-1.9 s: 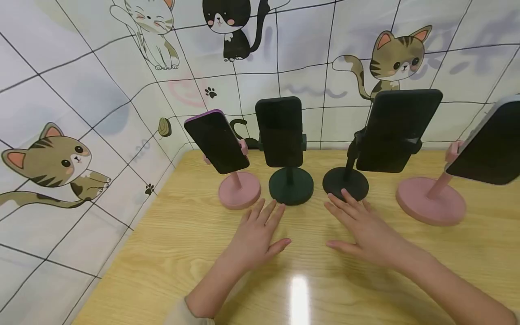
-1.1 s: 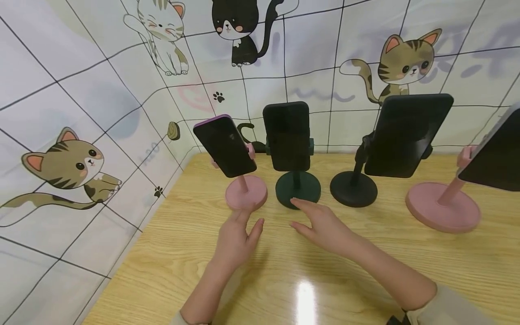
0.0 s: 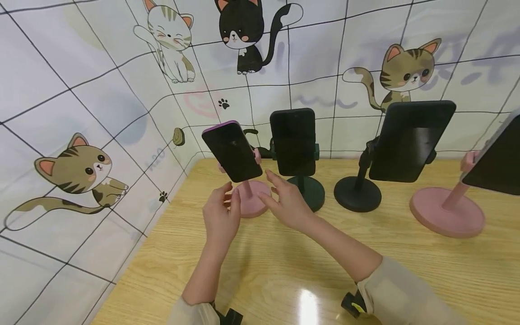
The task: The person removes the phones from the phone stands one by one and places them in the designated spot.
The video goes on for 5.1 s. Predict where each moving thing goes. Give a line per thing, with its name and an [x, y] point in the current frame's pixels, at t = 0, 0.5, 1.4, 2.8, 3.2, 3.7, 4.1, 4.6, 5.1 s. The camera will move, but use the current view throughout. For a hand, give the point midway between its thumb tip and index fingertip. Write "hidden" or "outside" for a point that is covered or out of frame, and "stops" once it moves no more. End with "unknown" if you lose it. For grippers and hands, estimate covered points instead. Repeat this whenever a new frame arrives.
purple-edged phone: [232, 152] [232, 152] [231, 151] [231, 163] [235, 166] [253, 180] [276, 188] [317, 194] [337, 199]
pink phone stand: [248, 188] [248, 188] [246, 188] [247, 195] [251, 204] [264, 216] [283, 226] [312, 234] [324, 239]
left hand: [237, 188] [228, 174] [229, 166] [230, 177] [233, 181] [247, 196] [268, 206] [303, 212] [320, 216]
right hand: [265, 183] [257, 170] [258, 157] [259, 172] [263, 175] [282, 189] [307, 200] [349, 212] [368, 217]

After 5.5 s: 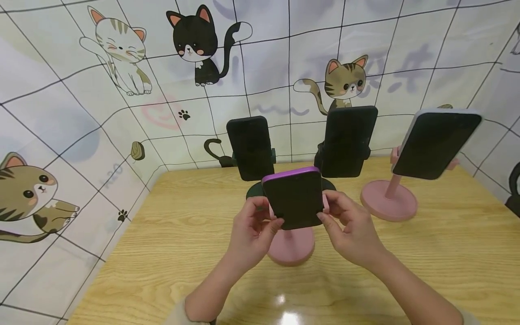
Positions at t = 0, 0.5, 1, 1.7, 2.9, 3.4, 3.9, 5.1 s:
purple-edged phone: [294, 199] [294, 198] [287, 189] [286, 184] [285, 184] [289, 200] [310, 224] [351, 257]
left hand: [282, 215] [294, 201] unknown
right hand: [320, 208] [307, 193] [269, 182] [276, 177] [273, 177] [268, 191] [289, 210] [333, 224]

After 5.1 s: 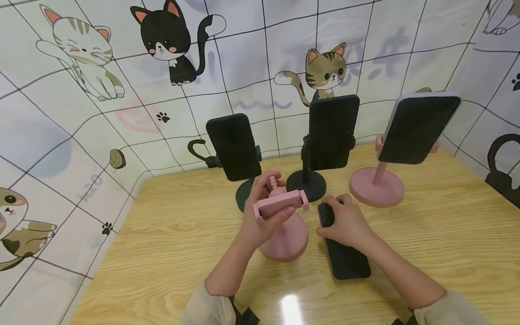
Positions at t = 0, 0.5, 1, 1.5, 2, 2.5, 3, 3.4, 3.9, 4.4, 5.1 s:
pink phone stand: [282, 226] [272, 229] [232, 228] [203, 210] [198, 199] [197, 195] [197, 195] [196, 195] [197, 195] [193, 190] [193, 190]
left hand: [289, 191] [276, 195] [231, 192] [197, 178] [190, 167] [189, 164] [189, 161] [186, 159] [188, 172] [215, 204] [233, 201]
right hand: [324, 216] [323, 225] [323, 226] [324, 226] [323, 227] [323, 226] [323, 227] [323, 228] [321, 228] [294, 232] [268, 217]

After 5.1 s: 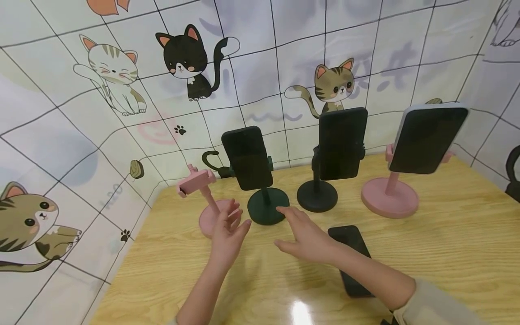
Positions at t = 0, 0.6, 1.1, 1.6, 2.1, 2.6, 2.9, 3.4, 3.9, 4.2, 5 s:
black phone: [247, 158] [247, 158] [247, 158] [247, 158] [247, 158] [247, 158] [248, 159] [251, 162] [259, 168] [268, 175] [285, 190]
dark green phone stand: [266, 196] [266, 196] [266, 196] [266, 196] [266, 196] [265, 196] [265, 196] [266, 199] [273, 206] [281, 216] [291, 231]
left hand: [245, 210] [243, 195] [242, 186] [240, 172] [239, 166] [241, 164] [240, 164] [243, 167] [249, 175] [258, 185] [272, 205]
right hand: [280, 226] [275, 206] [280, 187] [280, 172] [270, 161] [269, 162] [269, 164] [272, 167] [282, 174] [292, 183] [309, 198]

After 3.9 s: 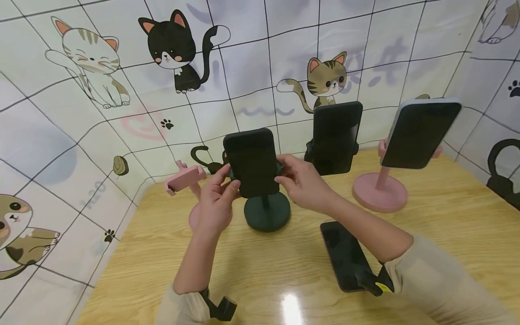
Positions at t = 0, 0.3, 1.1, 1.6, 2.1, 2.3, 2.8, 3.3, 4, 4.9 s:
black phone: [252, 163] [262, 171] [280, 186] [278, 188] [278, 187] [278, 187] [270, 181] [268, 180] [268, 179] [266, 189]
dark green phone stand: [266, 202] [274, 213] [285, 228] [284, 228] [285, 227] [285, 227] [279, 236] [279, 234] [282, 232] [283, 236]
left hand: [242, 171] [252, 182] [267, 202] [266, 203] [263, 192] [263, 186] [277, 201] [270, 208] [276, 206] [274, 199]
right hand: [276, 170] [286, 179] [303, 194] [303, 195] [303, 178] [289, 163] [249, 173] [255, 173] [254, 173] [255, 184]

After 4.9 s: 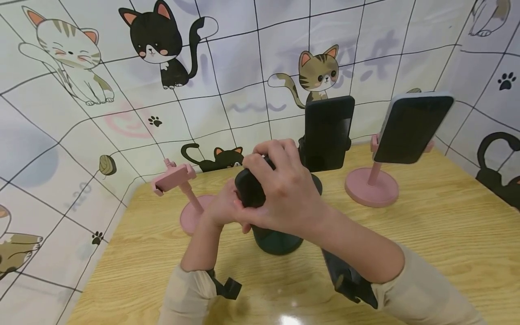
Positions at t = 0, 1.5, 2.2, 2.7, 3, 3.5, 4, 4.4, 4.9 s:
black phone: [256, 188] [265, 225] [329, 234] [375, 245] [388, 245] [386, 243] [387, 245] [383, 246] [382, 246]
dark green phone stand: [275, 235] hidden [273, 216] [255, 193] [249, 190] [245, 187] stops
left hand: [266, 198] [273, 191] [272, 189] [254, 166] [247, 161] stops
right hand: [245, 183] [250, 221] [307, 208] [346, 212] [361, 215] [361, 214] [360, 217] [357, 216] [355, 219]

